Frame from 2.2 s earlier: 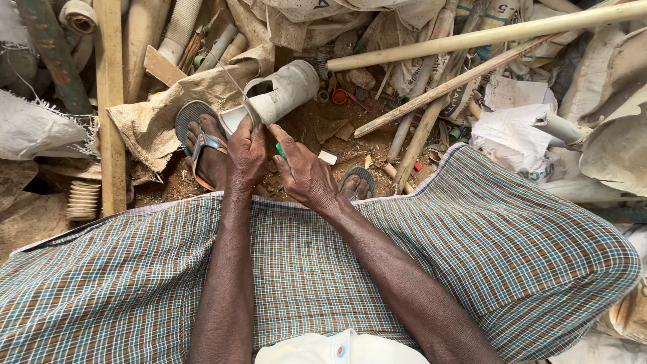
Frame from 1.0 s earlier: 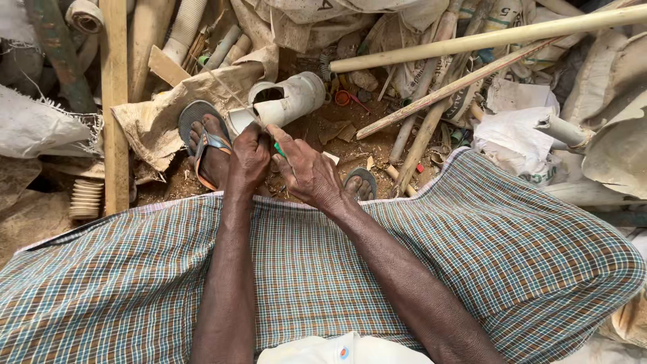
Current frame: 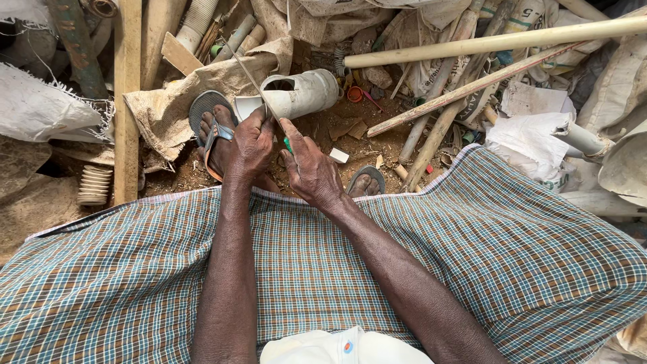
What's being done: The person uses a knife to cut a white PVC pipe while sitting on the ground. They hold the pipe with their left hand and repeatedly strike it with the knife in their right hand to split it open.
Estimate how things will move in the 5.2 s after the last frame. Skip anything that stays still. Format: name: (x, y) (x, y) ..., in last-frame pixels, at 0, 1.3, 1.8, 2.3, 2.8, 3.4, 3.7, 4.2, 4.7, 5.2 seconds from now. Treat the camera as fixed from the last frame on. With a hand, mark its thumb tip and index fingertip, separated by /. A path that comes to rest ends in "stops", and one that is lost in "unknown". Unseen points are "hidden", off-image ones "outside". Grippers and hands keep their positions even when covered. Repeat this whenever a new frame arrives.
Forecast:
white PVC pipe with branch fitting: (289, 98) (282, 102) (276, 96) (276, 91) (274, 90) (271, 102) (272, 101) (277, 99) (271, 104) (276, 100)
green-handled knife: (264, 99) (291, 107) (284, 105) (285, 107) (280, 109) (275, 98) (326, 42) (333, 38) (314, 54) (287, 87)
left hand: (274, 114)/(274, 106) (268, 119)/(265, 115) (256, 113)/(256, 107) (259, 112)/(261, 117) (248, 111)/(252, 113) (252, 126)/(250, 127) (253, 121)/(254, 116) (258, 118)/(257, 115) (254, 120)/(249, 118) (254, 121)/(258, 129)
right hand: (283, 155)/(286, 119) (306, 146)/(308, 116) (299, 141)/(304, 114) (293, 143)/(299, 118) (293, 148)/(293, 137) (287, 143)/(289, 132) (311, 111)/(317, 89) (320, 107)/(329, 84) (309, 119)/(315, 102) (292, 123)/(293, 113)

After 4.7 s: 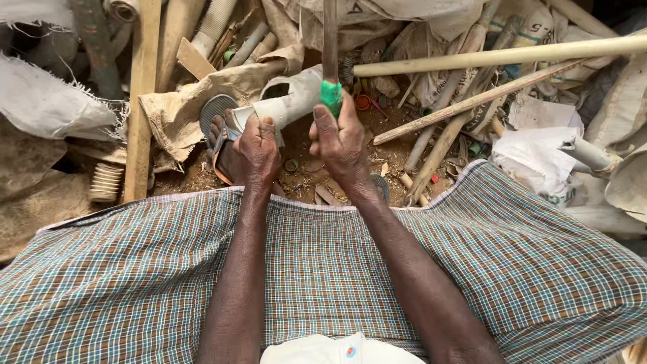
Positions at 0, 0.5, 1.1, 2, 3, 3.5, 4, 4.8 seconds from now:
white PVC pipe with branch fitting: (284, 103) (289, 99) (285, 106) (277, 100) (292, 100) (294, 93) (291, 88) (310, 103)
green-handled knife: (330, 56) (301, 86) (283, 109) (281, 124) (288, 108) (310, 92) (327, 64) (323, 78)
left hand: (267, 118)/(261, 115) (266, 119)/(269, 127) (261, 115)/(262, 120) (238, 106)/(246, 111) (235, 110)/(241, 118) (267, 121)/(262, 123) (270, 114)/(264, 119) (298, 127)/(286, 115)
right hand: (322, 119)/(327, 103) (305, 122)/(306, 112) (288, 139)/(296, 124) (286, 146)/(292, 141) (301, 142)/(306, 133) (309, 140)/(315, 131) (319, 124)/(323, 120) (332, 122)/(339, 107)

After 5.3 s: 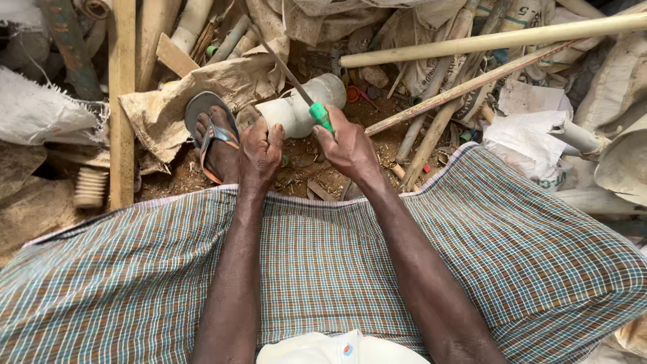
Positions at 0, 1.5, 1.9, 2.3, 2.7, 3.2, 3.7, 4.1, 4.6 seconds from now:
white PVC pipe with branch fitting: (297, 110) (297, 116) (291, 114) (303, 111) (300, 124) (298, 119) (292, 118) (292, 111) (292, 105)
green-handled knife: (298, 86) (309, 69) (296, 74) (299, 99) (289, 127) (295, 111) (285, 90) (286, 87) (292, 85)
left hand: (279, 126)/(274, 124) (286, 135)/(278, 140) (280, 132)/(276, 139) (282, 135)/(276, 132) (283, 139)/(277, 139) (283, 141)/(277, 144) (279, 138)/(278, 137) (282, 133)/(278, 137) (284, 133)/(280, 137)
right hand: (320, 128)/(322, 108) (329, 110)/(331, 96) (325, 122)/(330, 102) (318, 134)/(319, 128) (308, 148)/(308, 131) (304, 145)/(308, 135) (312, 132)/(313, 119) (308, 141)/(314, 134) (308, 136)/(308, 125)

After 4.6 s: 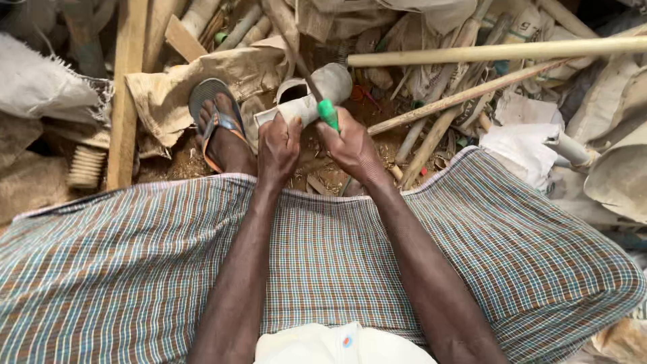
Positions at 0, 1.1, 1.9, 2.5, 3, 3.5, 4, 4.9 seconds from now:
green-handled knife: (309, 81) (361, 49) (323, 97) (330, 62) (332, 59) (339, 56) (327, 58) (320, 86)
left hand: (297, 128)/(291, 131) (301, 118)/(303, 121) (297, 108)/(297, 113) (291, 105)/(293, 109) (291, 113)/(294, 114) (287, 114)/(289, 114) (290, 112)/(293, 113) (293, 113)/(294, 117)
right hand: (322, 132)/(322, 121) (349, 112)/(357, 95) (333, 138)/(338, 129) (339, 114)/(346, 101) (337, 115)/(348, 92) (340, 112)/(348, 89) (335, 110)/(343, 90) (333, 130)/(338, 114)

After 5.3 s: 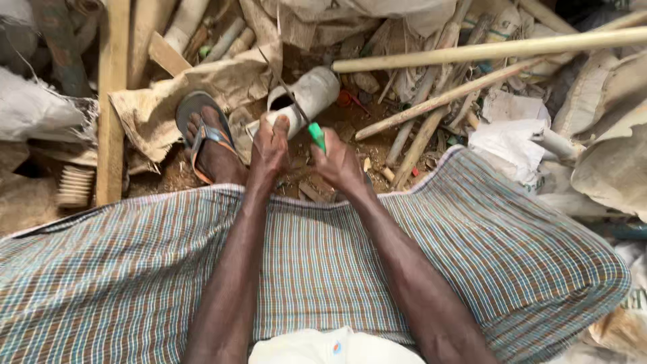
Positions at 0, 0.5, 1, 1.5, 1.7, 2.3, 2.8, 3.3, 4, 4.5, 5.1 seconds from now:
white PVC pipe with branch fitting: (297, 105) (292, 106) (296, 113) (294, 102) (293, 108) (291, 121) (292, 117) (292, 106) (296, 112) (295, 107) (292, 113)
green-handled knife: (297, 105) (295, 96) (299, 98) (298, 92) (309, 83) (291, 128) (291, 124) (295, 111) (315, 82) (310, 83) (289, 118)
right hand: (309, 145)/(313, 129) (308, 145)/(315, 136) (313, 139)/(319, 127) (316, 138)/(317, 127) (310, 131)/(314, 123) (304, 153)/(311, 144) (306, 154)/(309, 140) (307, 144)/(305, 132) (320, 134)/(326, 121) (315, 136)/(318, 125) (302, 158)/(307, 147)

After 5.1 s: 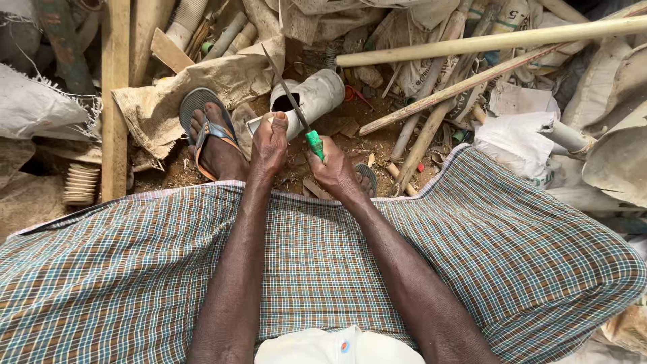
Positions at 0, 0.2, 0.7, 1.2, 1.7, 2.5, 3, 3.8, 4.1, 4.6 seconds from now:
green-handled knife: (297, 111) (293, 113) (324, 102) (316, 94) (310, 97) (319, 102) (313, 96) (298, 94) (304, 95) (301, 102)
left hand: (279, 113)/(281, 117) (278, 111)/(279, 115) (286, 113)/(286, 117) (297, 131)/(286, 121) (289, 134)/(272, 132) (300, 123)/(286, 138) (304, 129)/(290, 141) (281, 113)/(281, 130) (277, 108)/(275, 129) (265, 102)/(268, 116)
right hand: (309, 152)/(314, 141) (314, 151)/(317, 143) (340, 123)/(330, 133) (328, 130)/(326, 119) (322, 133)/(326, 116) (317, 135)/(316, 131) (322, 128)/(321, 121) (312, 128)/(310, 124) stops

